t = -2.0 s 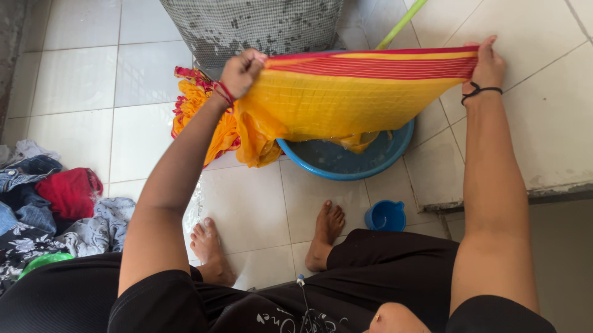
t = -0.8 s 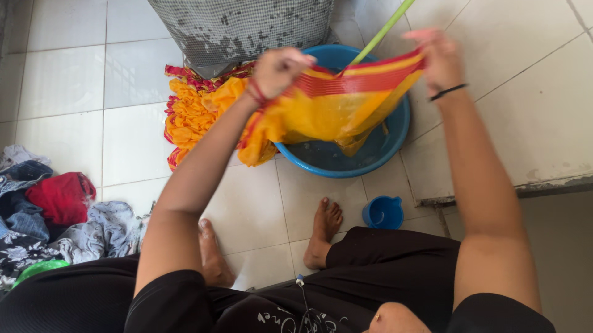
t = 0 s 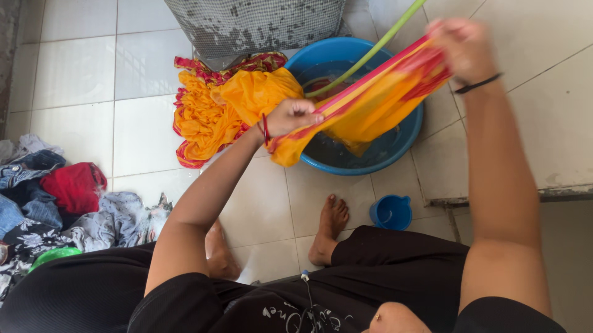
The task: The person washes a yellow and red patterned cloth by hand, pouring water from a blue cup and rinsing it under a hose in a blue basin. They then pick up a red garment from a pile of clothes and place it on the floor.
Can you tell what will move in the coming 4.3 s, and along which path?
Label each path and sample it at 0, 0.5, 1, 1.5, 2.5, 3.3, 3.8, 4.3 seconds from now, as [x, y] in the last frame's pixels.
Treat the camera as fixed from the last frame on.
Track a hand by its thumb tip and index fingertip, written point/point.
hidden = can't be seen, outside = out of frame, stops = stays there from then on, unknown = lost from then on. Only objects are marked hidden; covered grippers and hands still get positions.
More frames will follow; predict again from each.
yellow cloth with red border: [338, 116] [354, 92] [263, 108] [257, 114] [312, 93] [299, 116] [319, 122] [349, 107]
left hand: [319, 118]/[313, 124] [270, 73]/[270, 80] [331, 123]/[334, 111] [330, 122]/[329, 114] [228, 21]/[227, 25] [355, 47]/[362, 39] [338, 98]/[326, 99] [276, 107]/[280, 107]
right hand: [435, 34]/[433, 40] [535, 10]/[544, 5] [355, 118]/[357, 111] [335, 123]/[339, 111] [482, 39]/[474, 35] [370, 54]/[358, 57] [454, 14]/[450, 33] outside

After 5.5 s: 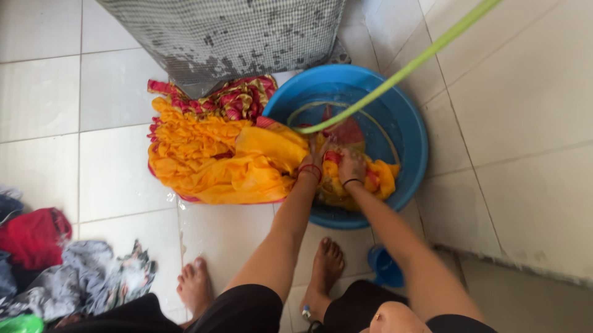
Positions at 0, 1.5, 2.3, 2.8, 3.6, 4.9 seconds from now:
yellow cloth with red border: [259, 159] [304, 147] [314, 177] [345, 165] [285, 164] [257, 148]
left hand: [321, 164]/[323, 154] [189, 62]/[184, 69] [353, 149]/[367, 124] [266, 160]/[265, 162] [351, 142]/[350, 137] [320, 153]/[314, 144]
right hand: [344, 159]/[344, 152] [536, 62]/[530, 68] [403, 91]/[393, 99] outside/[592, 79] [414, 93]/[409, 94] [336, 147]/[333, 146]

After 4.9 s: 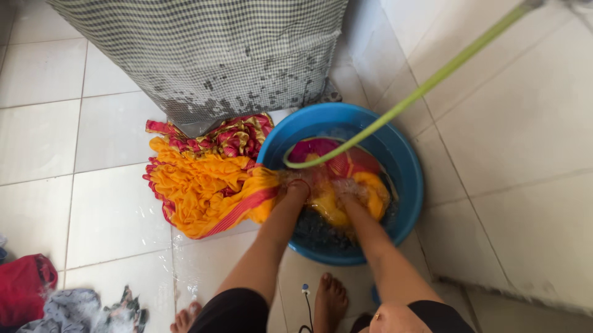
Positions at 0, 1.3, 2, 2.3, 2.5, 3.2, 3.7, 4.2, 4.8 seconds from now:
yellow cloth with red border: [255, 185] [316, 184] [307, 214] [308, 210] [311, 201] [346, 197] [344, 190] [320, 192] [274, 181]
left hand: [317, 189]/[310, 180] [254, 80]/[244, 88] [332, 159]/[324, 150] [327, 177]/[316, 184] [295, 184]/[279, 186] [271, 216]/[250, 180] [252, 168]/[244, 166] [305, 156]/[303, 141] [314, 186]/[298, 167]
right hand: [332, 182]/[330, 182] [503, 103]/[509, 101] [365, 145]/[361, 152] [378, 136]/[376, 140] [421, 111]/[417, 118] [584, 101]/[561, 95] [527, 108]/[515, 113] [397, 148]/[400, 156] [332, 195]/[330, 189]

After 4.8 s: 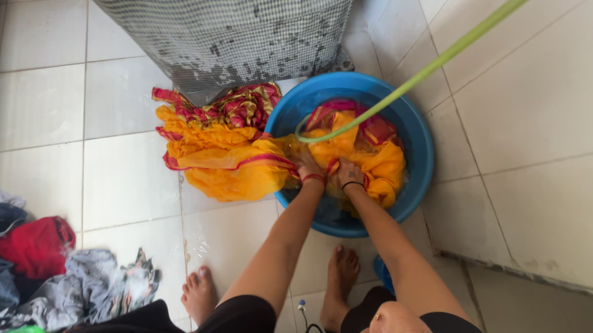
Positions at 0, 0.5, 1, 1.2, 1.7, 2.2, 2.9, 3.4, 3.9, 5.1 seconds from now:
yellow cloth with red border: [283, 153] [273, 159] [305, 163] [315, 158] [300, 175] [319, 187] [336, 172] [348, 166] [345, 158] [293, 151]
left hand: [323, 157]/[307, 138] [320, 161]/[314, 144] [269, 141]/[270, 133] [216, 111]/[221, 104] [288, 92]/[274, 91] [369, 116]/[376, 115] [339, 156]/[323, 151] [249, 200]/[234, 150] [236, 148]/[234, 136] [317, 164]/[307, 152]
right hand: [342, 167]/[339, 161] [337, 165]/[331, 161] [409, 142]/[403, 144] [464, 101]/[463, 104] [410, 85]/[431, 68] [376, 134]/[364, 116] [453, 63]/[462, 68] [552, 50]/[553, 53] [493, 70]/[487, 79] [328, 174]/[332, 168]

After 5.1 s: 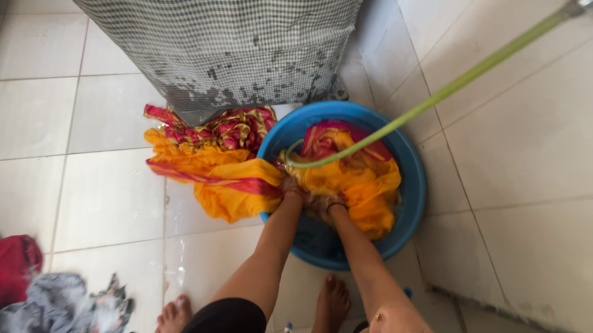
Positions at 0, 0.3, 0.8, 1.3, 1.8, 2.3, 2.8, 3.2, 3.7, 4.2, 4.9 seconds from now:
yellow cloth with red border: [283, 171] [284, 182] [297, 172] [311, 188] [291, 220] [295, 221] [301, 216] [328, 189] [365, 193] [331, 189] [285, 181]
left hand: [306, 185]/[297, 173] [306, 187]/[294, 175] [292, 205]/[289, 189] [171, 121]/[172, 116] [332, 138]/[320, 140] [336, 155]/[325, 158] [342, 168]/[330, 167] [251, 146]/[254, 136] [257, 197]/[245, 170] [301, 176]/[297, 176] [303, 203]/[304, 185]
right hand: [316, 197]/[320, 190] [315, 189]/[319, 184] [340, 197]/[339, 192] [515, 133]/[508, 135] [399, 140]/[416, 130] [380, 159]/[373, 156] [372, 161]/[368, 157] [483, 119]/[486, 123] outside [505, 114]/[497, 117] [327, 195]/[333, 199]

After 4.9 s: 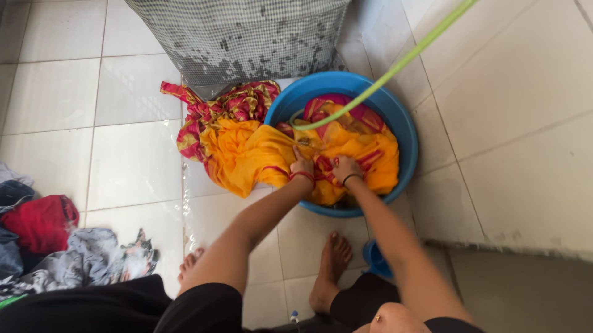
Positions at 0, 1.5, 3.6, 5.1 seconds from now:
yellow cloth with red border: [292, 150] [317, 143] [343, 156] [303, 142]
left hand: [309, 170]/[310, 154] [203, 67]/[198, 72] [234, 116]/[239, 104] [287, 146]/[288, 138]
right hand: [332, 161]/[337, 165] [483, 95]/[480, 103] unknown

